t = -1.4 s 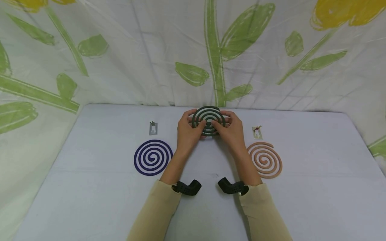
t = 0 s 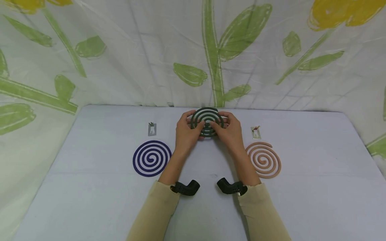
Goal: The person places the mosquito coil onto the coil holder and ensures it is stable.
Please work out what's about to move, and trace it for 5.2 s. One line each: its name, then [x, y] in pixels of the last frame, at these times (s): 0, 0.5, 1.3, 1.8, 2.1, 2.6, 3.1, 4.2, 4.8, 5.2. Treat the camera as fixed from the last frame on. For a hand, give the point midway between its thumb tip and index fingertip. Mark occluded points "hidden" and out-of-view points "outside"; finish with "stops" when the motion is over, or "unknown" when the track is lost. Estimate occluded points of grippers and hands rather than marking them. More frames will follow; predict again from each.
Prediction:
left hand: [198, 116] [198, 117] [195, 116] [195, 116] [195, 116] [195, 116] [197, 117] [190, 115] [172, 137] [157, 147]
right hand: [212, 118] [212, 117] [212, 117] [213, 118] [213, 118] [213, 118] [213, 118] [220, 116] [215, 128] [203, 133]

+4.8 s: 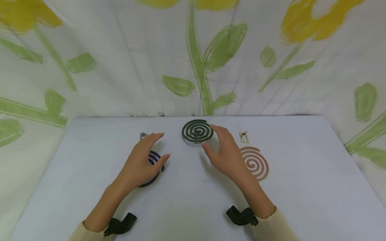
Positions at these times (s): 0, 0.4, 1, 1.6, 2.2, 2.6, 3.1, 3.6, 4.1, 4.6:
left hand: [163, 145] [148, 156] [134, 161] [129, 164] [133, 167] [131, 169] [132, 171] stops
right hand: [204, 134] [192, 140] [162, 157] [148, 162] [145, 160] [147, 163] [148, 165] stops

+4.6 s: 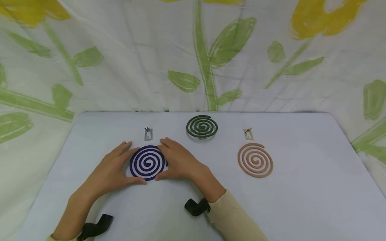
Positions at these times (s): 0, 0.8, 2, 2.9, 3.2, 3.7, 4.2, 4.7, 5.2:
purple mosquito coil: [148, 163] [148, 162] [148, 157] [148, 153] [148, 151] [149, 146] [148, 138] [146, 133] [146, 123]
left hand: [140, 166] [139, 165] [138, 160] [139, 156] [139, 155] [139, 151] [137, 142] [134, 131] [133, 120]
right hand: [155, 162] [154, 161] [153, 156] [155, 151] [155, 150] [157, 145] [155, 138] [154, 132] [152, 121]

